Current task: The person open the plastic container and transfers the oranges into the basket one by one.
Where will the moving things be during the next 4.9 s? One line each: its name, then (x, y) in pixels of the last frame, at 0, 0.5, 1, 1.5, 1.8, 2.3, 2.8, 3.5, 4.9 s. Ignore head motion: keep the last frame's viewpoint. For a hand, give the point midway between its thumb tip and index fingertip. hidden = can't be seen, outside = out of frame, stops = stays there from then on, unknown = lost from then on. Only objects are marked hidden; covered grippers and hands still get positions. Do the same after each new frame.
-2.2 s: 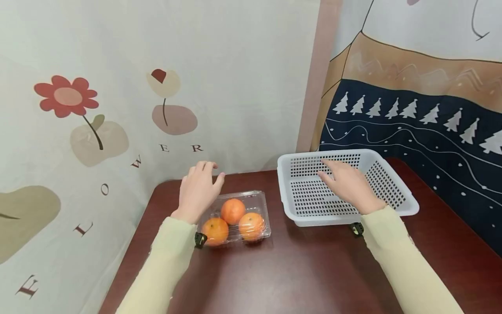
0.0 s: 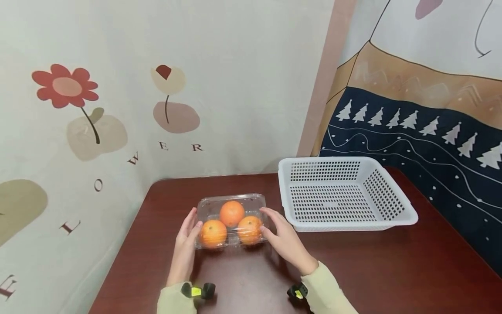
left hand: (191, 216) (192, 219) (198, 225) stops
right hand: (254, 219) (248, 222) (248, 230) (251, 222) stops

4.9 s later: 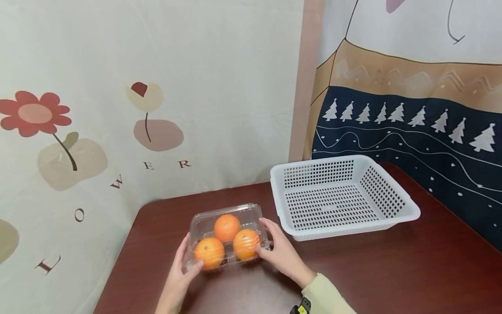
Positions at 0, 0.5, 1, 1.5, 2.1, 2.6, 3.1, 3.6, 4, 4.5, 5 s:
clear plastic clamshell container: (227, 237) (228, 237) (226, 239) (228, 244) (228, 246) (227, 246) stops
left hand: (188, 248) (187, 246) (184, 246) (182, 251) (183, 243) (183, 242) (182, 243) (180, 239) (180, 242) stops

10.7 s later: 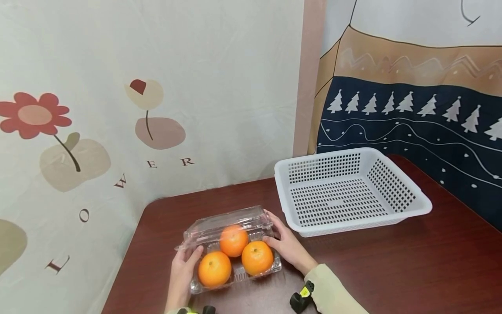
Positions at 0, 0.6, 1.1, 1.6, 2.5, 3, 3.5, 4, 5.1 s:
clear plastic clamshell container: (233, 249) (232, 246) (232, 245) (232, 242) (232, 239) stops

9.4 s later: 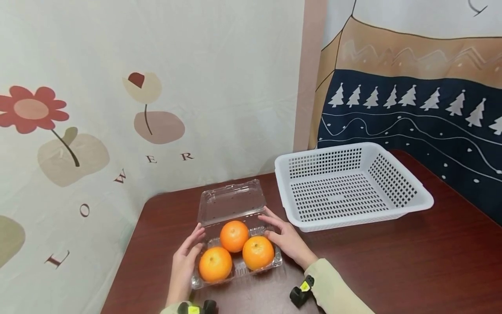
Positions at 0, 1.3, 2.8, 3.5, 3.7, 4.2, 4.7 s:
right hand: (255, 226) (250, 227) (243, 244) (243, 253) stops

